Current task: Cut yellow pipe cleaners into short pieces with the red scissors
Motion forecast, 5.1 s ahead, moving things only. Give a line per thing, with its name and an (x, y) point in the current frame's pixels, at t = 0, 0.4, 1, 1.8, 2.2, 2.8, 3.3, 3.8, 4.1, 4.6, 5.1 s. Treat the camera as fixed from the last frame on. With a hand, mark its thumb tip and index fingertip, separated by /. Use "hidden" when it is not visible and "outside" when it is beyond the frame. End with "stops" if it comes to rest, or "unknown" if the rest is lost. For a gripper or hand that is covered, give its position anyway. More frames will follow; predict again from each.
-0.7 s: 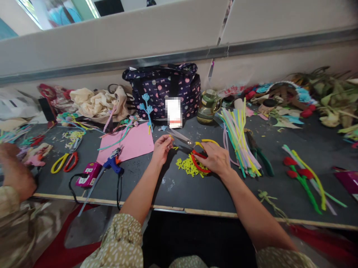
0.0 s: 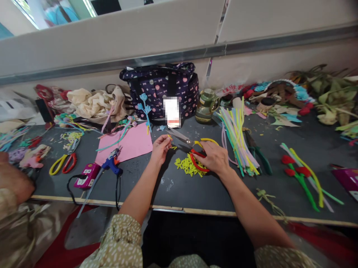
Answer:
right hand: (194, 153)/(198, 143) (194, 154)/(197, 143) (194, 153)/(197, 143) (192, 156)/(196, 146) (191, 156)/(195, 146) (191, 157)/(194, 151) (191, 157)/(195, 156) (196, 153)/(199, 148) (197, 152)/(200, 146) stops

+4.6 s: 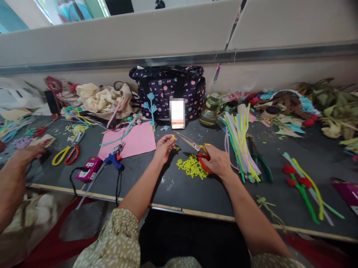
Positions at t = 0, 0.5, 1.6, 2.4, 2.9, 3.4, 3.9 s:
right hand: (204, 156)/(202, 150) (200, 156)/(202, 147) (198, 156)/(201, 151) (197, 157)/(199, 153) (197, 157)/(200, 155) (197, 157)/(200, 157) (204, 154)/(205, 154)

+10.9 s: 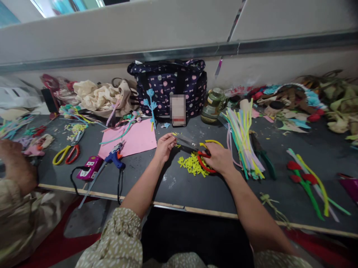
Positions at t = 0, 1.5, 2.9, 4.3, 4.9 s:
scissors with red and yellow handles: (199, 150) (198, 150) (201, 149) (208, 145) (208, 144)
left hand: (176, 137)/(174, 138) (179, 140)/(177, 140) (173, 138)/(176, 132) (189, 150)/(191, 151) (192, 154)/(194, 156)
right hand: (204, 151)/(203, 145) (203, 153)/(202, 149) (207, 150)/(208, 151) (208, 146)/(211, 146) (207, 146)/(210, 145)

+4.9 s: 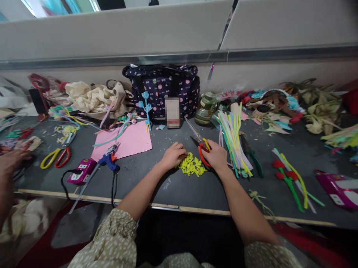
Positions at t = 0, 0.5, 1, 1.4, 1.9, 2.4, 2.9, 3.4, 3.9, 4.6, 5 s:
scissors with red and yellow handles: (201, 145) (201, 145) (199, 145) (199, 144) (199, 145) (194, 151) (192, 152) stops
short yellow pipe cleaner piece: hidden (187, 152) (185, 150) (181, 144) (173, 136) (170, 135) stops
left hand: (186, 155)/(188, 157) (186, 152)/(190, 151) (185, 149)/(187, 150) (183, 144)/(183, 145) (174, 139)/(173, 136) (172, 138)/(171, 136) (172, 139)/(170, 138) stops
right hand: (201, 147)/(203, 146) (200, 147)/(203, 146) (200, 148)/(203, 146) (201, 148)/(203, 148) (202, 151)/(201, 143) (197, 154)/(199, 151) (197, 154)/(198, 151) (196, 154)/(197, 152) (195, 155)/(197, 154) (195, 155)/(197, 157) (196, 156)/(197, 157)

